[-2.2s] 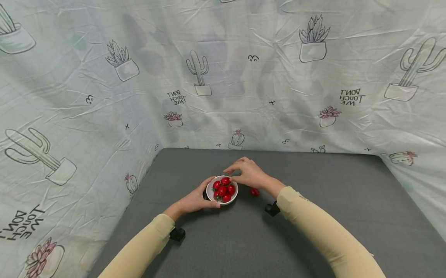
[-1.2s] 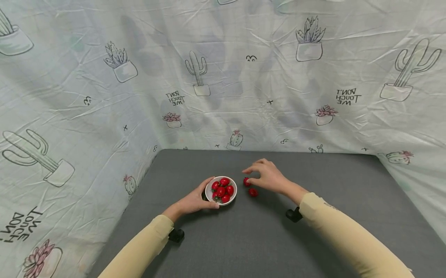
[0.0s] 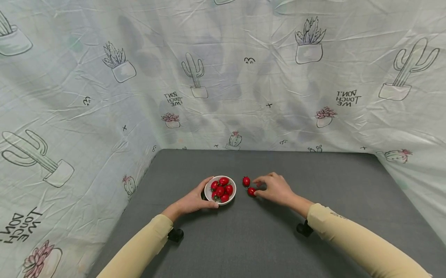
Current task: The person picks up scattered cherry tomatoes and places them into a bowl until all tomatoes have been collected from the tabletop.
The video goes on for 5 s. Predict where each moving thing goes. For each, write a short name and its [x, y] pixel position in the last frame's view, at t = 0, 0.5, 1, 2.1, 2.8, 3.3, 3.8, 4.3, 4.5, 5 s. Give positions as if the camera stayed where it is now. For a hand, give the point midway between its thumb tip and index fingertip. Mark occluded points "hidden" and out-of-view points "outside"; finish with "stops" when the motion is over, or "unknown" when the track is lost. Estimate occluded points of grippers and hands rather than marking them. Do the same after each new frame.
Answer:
red cherry tomato: [252, 192] [252, 191] [252, 191] [252, 186] [251, 176] [241, 176] [232, 177] [228, 179] [228, 181] [229, 186]
right hand: [252, 190] [251, 192] [250, 193] [250, 188] [249, 178] [240, 177] [230, 178] [226, 180] [226, 183] [226, 187]

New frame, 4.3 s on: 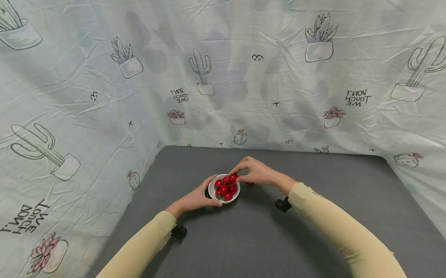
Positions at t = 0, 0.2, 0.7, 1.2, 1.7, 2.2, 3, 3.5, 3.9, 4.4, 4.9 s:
red cherry tomato: [233, 178] [233, 180] [233, 185] stops
right hand: [231, 179] [231, 182] [231, 186] [232, 186] [234, 182] [238, 177] [245, 172] [247, 177] [247, 178] [246, 180] [248, 182]

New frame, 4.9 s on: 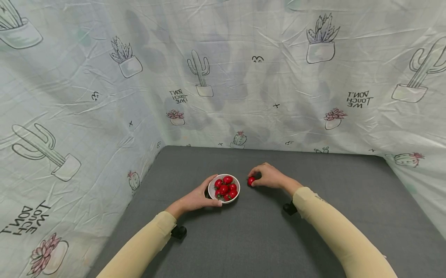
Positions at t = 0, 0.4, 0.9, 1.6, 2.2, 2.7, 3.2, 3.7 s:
red cherry tomato: [251, 181] [251, 181] [252, 181] [245, 174] [237, 174] [230, 175] [230, 179] [231, 183]
right hand: [248, 182] [248, 183] [248, 183] [242, 176] [234, 176] [227, 177] [226, 181] [228, 185]

